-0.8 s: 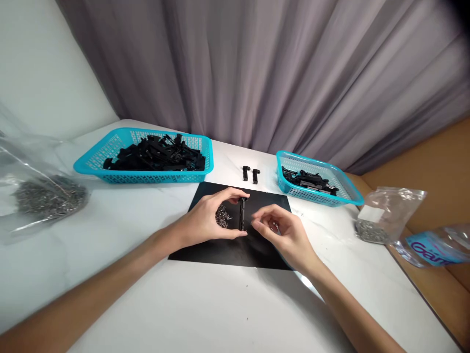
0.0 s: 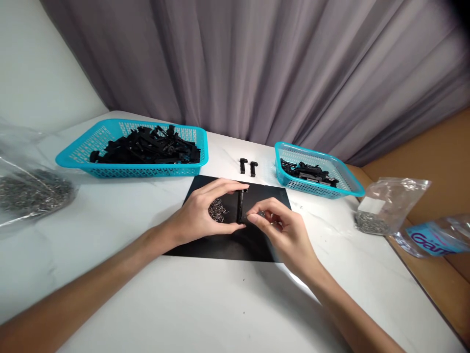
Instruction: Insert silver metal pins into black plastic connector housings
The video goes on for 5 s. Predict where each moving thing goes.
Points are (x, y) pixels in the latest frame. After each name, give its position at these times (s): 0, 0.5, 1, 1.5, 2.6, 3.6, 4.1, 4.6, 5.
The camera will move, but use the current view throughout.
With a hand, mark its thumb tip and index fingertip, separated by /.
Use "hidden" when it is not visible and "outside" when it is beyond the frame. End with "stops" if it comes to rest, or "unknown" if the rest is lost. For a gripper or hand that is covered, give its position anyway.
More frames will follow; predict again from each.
black plastic connector housing: (240, 206) (243, 210) (243, 209) (243, 211) (244, 213) (247, 221) (245, 216) (241, 213) (240, 216)
thin metal pressing tool: hidden hidden hidden hidden hidden hidden (278, 217) (265, 224) (260, 228)
left hand: (241, 222)/(249, 190) (242, 225)/(252, 191) (244, 225)/(254, 191) (242, 225)/(254, 192) (244, 224)/(254, 194) (244, 227)/(261, 201) (249, 234)/(253, 198) (242, 227)/(247, 195) (238, 229)/(248, 199)
right hand: (251, 215)/(250, 221) (248, 222)/(247, 226) (250, 220)/(249, 225) (249, 223)/(248, 229) (249, 227)/(247, 233) (244, 236)/(249, 238) (293, 197)/(269, 212) (262, 220)/(257, 229) (255, 225)/(247, 234)

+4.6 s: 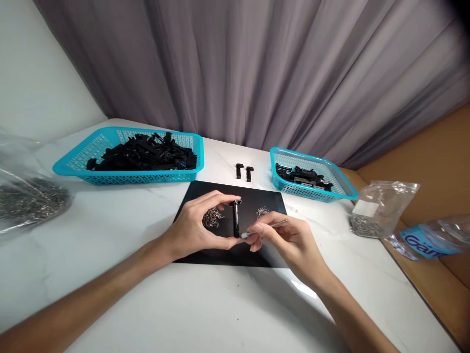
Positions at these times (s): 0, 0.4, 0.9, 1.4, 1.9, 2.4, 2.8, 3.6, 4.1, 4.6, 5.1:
black plastic connector housing: (236, 220) (235, 222) (235, 215) (309, 175) hidden hidden hidden hidden hidden hidden hidden
black plastic connector housing: (249, 174) (249, 174) (249, 174) (249, 174) (246, 174) (212, 189) (218, 199) (218, 204) (222, 205) (233, 216) (236, 221)
thin metal pressing tool: (258, 230) (254, 234) hidden hidden hidden hidden (238, 234) (233, 255) (255, 235) (255, 229) (255, 224)
left hand: (237, 233)/(241, 202) (233, 235)/(243, 205) (236, 229)/(241, 201) (247, 171)/(247, 165) (250, 171)/(248, 167) (218, 182)/(217, 176) (223, 192)/(224, 188) (228, 192)/(225, 190) (236, 221)/(234, 191) (241, 233)/(243, 199) (242, 241)/(245, 204)
right hand: (255, 226)/(251, 235) (249, 231)/(242, 240) (235, 229)/(234, 219) (313, 178)/(309, 173) (223, 238)/(216, 217) (224, 234)/(218, 217) (230, 230)/(224, 219) (224, 254)/(215, 237) (250, 225)/(240, 226) (248, 222)/(247, 227) (249, 225)/(247, 230)

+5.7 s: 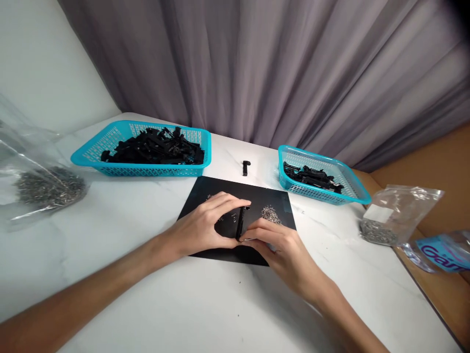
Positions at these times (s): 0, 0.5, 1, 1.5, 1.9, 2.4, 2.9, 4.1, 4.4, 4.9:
black plastic connector housing: (240, 223) (241, 231) (241, 220) (238, 221) (237, 221) (236, 209) (237, 210) (246, 224) (248, 226) (249, 228)
thin metal pressing tool: (259, 231) (259, 238) (277, 216) (258, 233) (287, 216) hidden hidden hidden hidden hidden
left hand: (237, 234)/(252, 205) (238, 238)/(254, 216) (247, 241)/(248, 205) (242, 238)/(246, 207) (244, 239)/(246, 207) (246, 225)/(243, 196) (246, 225)/(243, 197) (252, 246)/(253, 209) (255, 248)/(254, 210) (256, 252)/(255, 211)
right hand: (248, 240)/(239, 247) (238, 245)/(244, 248) (281, 211)/(263, 221) (260, 228)/(247, 239) (296, 205)/(276, 222) (279, 208)/(267, 201) (283, 203)/(278, 204) (278, 213)/(276, 213) (275, 214)/(272, 216) (267, 214)/(260, 213)

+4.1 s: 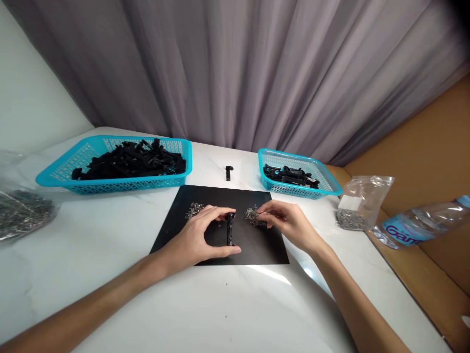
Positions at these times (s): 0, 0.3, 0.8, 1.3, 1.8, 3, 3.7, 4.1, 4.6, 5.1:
black plastic connector housing: (230, 229) (232, 231) (232, 233) (232, 234) (232, 235) (233, 240) (233, 238) (235, 240) (251, 205) hidden
thin metal pressing tool: hidden hidden hidden hidden hidden (262, 223) (250, 218) (252, 219) hidden hidden
left hand: (237, 250)/(236, 214) (239, 252)/(237, 215) (241, 255)/(238, 216) (242, 255)/(237, 220) (240, 253)/(239, 220) (238, 260)/(241, 223) (238, 259)/(240, 223) (238, 261)/(241, 223) (238, 238)/(234, 195) (189, 183)/(193, 183)
right hand: (259, 215)/(258, 216) (255, 216)/(253, 219) (248, 218)/(241, 217) (241, 217)/(238, 221) (243, 220)/(234, 222) (255, 203)/(247, 212) (247, 215)/(243, 220) (257, 206)/(249, 220) (254, 208)/(251, 206) (249, 203)/(243, 194)

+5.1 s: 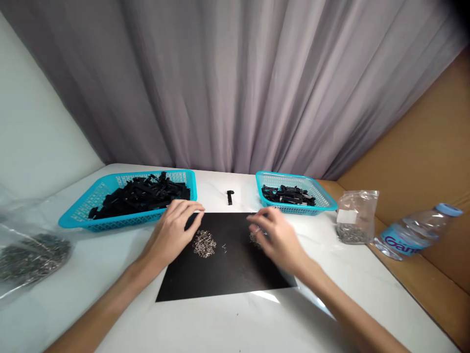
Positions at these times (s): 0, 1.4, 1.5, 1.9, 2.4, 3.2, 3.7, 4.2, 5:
black plastic connector housing: (230, 197) (230, 197) (232, 195) (230, 203) (230, 239) (234, 237) (236, 238) (237, 240) (236, 245)
thin metal pressing tool: hidden (240, 262) (241, 259) (244, 250) (253, 248) (252, 251) (250, 255) (250, 257) hidden
left hand: (200, 212)/(203, 212) (236, 198)/(233, 192) (235, 199)/(232, 192) (231, 207)/(233, 199) (240, 232)/(236, 223) (245, 251)/(238, 218) (243, 250)/(242, 216) (241, 252)/(243, 218) (241, 257)/(246, 227)
right hand: (255, 226)/(249, 218) (238, 257)/(231, 261) (237, 258)/(229, 261) (243, 251)/(238, 254) (256, 249)/(250, 250) (252, 245)/(249, 248) (252, 247)/(249, 250) (250, 248)/(247, 251) (255, 246)/(249, 250)

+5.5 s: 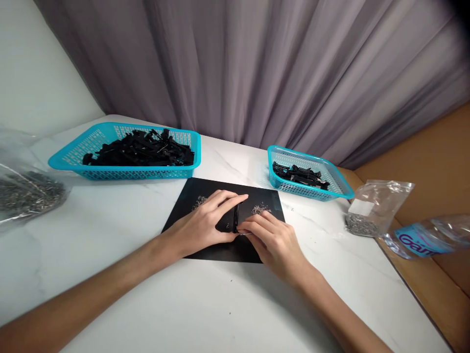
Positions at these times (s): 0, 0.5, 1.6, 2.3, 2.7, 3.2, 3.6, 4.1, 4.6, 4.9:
black plastic connector housing: (236, 218) (238, 223) (237, 214) (236, 217) (233, 211) (232, 208) (235, 212) (245, 217) (247, 224) (245, 224)
thin metal pressing tool: hidden hidden (263, 222) (250, 230) hidden hidden hidden hidden hidden hidden
left hand: (233, 227)/(252, 197) (235, 230)/(257, 202) (242, 233)/(244, 198) (233, 231)/(242, 201) (239, 229)/(238, 197) (239, 224)/(236, 195) (241, 228)/(240, 197) (251, 237)/(251, 199) (252, 245)/(251, 204) (252, 244)/(251, 206)
right hand: (248, 228)/(240, 231) (244, 234)/(238, 240) (262, 215)/(254, 225) (249, 224)/(240, 237) (287, 194)/(275, 202) (274, 207)/(259, 199) (273, 202)/(269, 205) (258, 214)/(252, 207) (259, 208)/(258, 211) (256, 211)/(253, 211)

